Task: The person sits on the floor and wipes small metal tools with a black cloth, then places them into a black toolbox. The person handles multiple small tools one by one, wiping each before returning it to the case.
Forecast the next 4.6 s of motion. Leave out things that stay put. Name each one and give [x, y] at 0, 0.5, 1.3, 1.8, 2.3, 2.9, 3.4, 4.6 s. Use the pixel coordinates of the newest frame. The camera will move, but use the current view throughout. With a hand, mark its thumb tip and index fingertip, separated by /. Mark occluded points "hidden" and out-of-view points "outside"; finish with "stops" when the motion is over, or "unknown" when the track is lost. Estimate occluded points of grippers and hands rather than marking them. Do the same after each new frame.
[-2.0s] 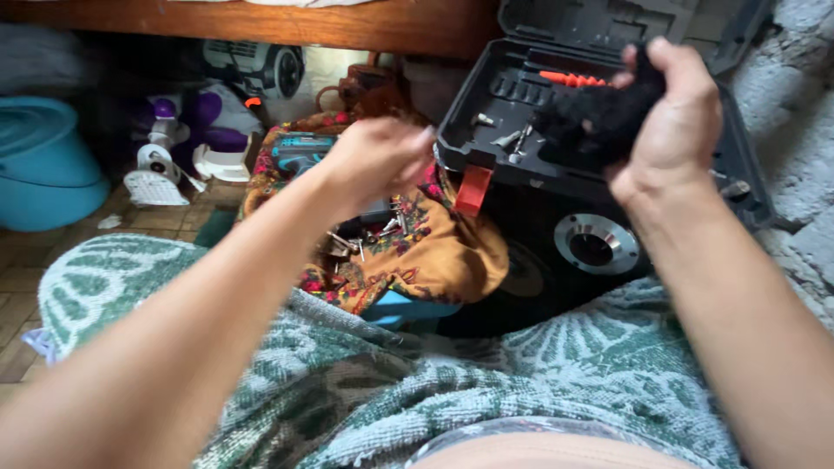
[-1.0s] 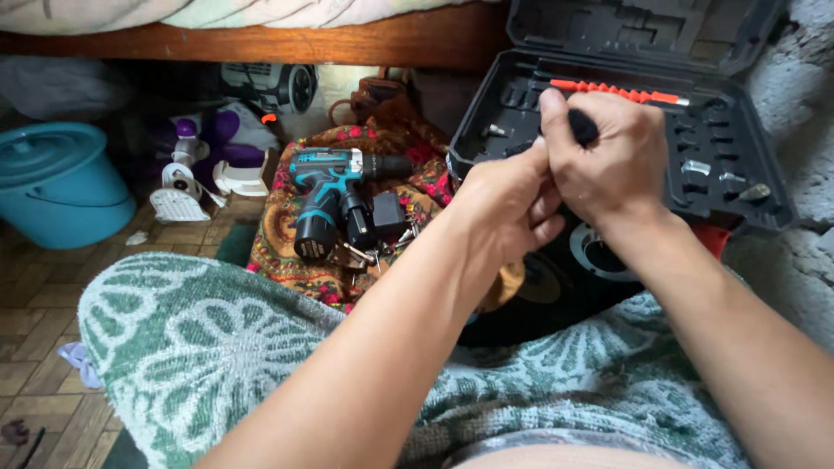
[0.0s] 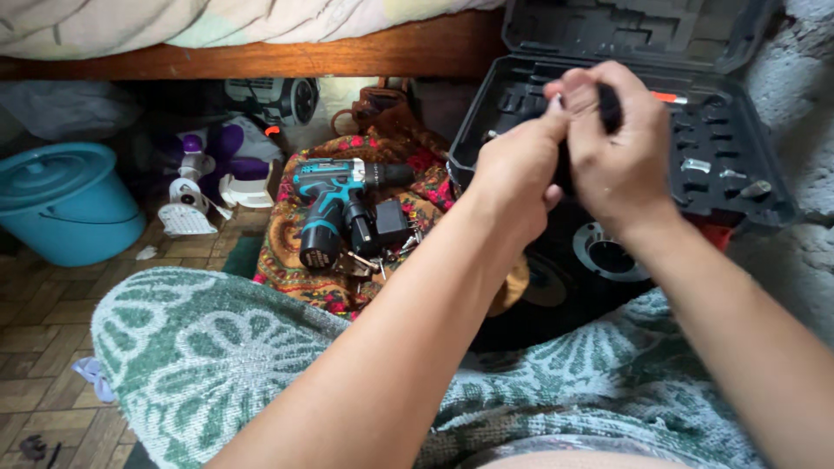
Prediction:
black cloth: [603, 111] [712, 123] [703, 118] [637, 124] [535, 155] [551, 123] [562, 140] [623, 101]
shiny metal socket tool: hidden hidden hidden [398, 185] [502, 147] [524, 111] [545, 76] hidden
left hand: [563, 102]/[573, 126] [548, 104]/[535, 100] [355, 255]/[358, 240] [395, 188]/[388, 194] [484, 152]/[469, 158] [492, 178]/[501, 143] [543, 97]/[532, 105] [598, 115]/[590, 133]
right hand: [582, 77]/[571, 97] [771, 104]/[749, 100] [756, 76]/[689, 67] [658, 74]/[622, 74] [556, 84]/[554, 100] [522, 108]/[530, 124] [572, 60]/[549, 80] [571, 71]/[586, 107]

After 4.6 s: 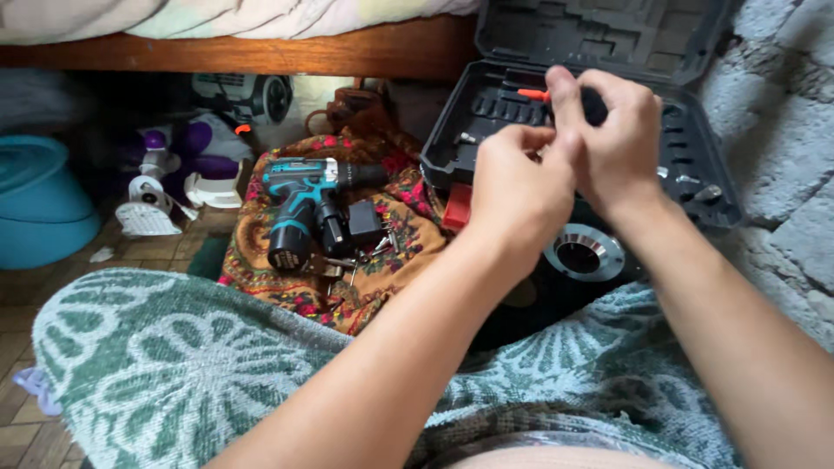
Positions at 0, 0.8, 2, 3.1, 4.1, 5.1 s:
black cloth: [590, 109] [621, 133] [517, 160] [556, 129] [599, 149] [660, 124]
thin metal bit: hidden hidden [354, 186] [481, 145] hidden hidden
flat metal hinge plate: [330, 268] [330, 268] [330, 268] [330, 268] [330, 268] [357, 244]
left hand: [568, 121]/[560, 138] [511, 123]/[497, 117] [371, 187]/[364, 184] [472, 108]/[475, 107] [551, 132]/[529, 144] [358, 233]/[334, 241]
right hand: [543, 79]/[556, 113] [697, 66]/[682, 73] [556, 79]/[538, 101] [609, 37]/[584, 64] [651, 71]/[650, 104] [709, 120]/[673, 101]

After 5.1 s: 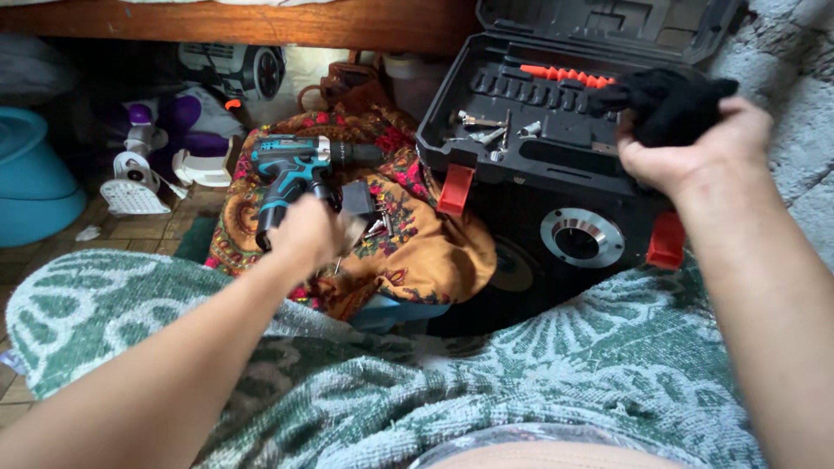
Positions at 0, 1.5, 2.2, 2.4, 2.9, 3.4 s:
black cloth: [667, 104] [564, 108] [596, 84] [575, 81] [546, 92] [542, 111]
flat metal hinge plate: [349, 231] [487, 93] [498, 91] [519, 117] [503, 102] [484, 134]
left hand: [351, 219]/[326, 227] [492, 99]/[488, 103] [477, 91]/[488, 102] [504, 93]/[520, 134] [507, 113]/[519, 132] [484, 126]/[498, 142]
right hand: [719, 99]/[681, 79] [625, 2]/[583, 50] outside/[606, 28] [576, 15]/[545, 71] outside/[547, 33] [536, 21]/[521, 55]

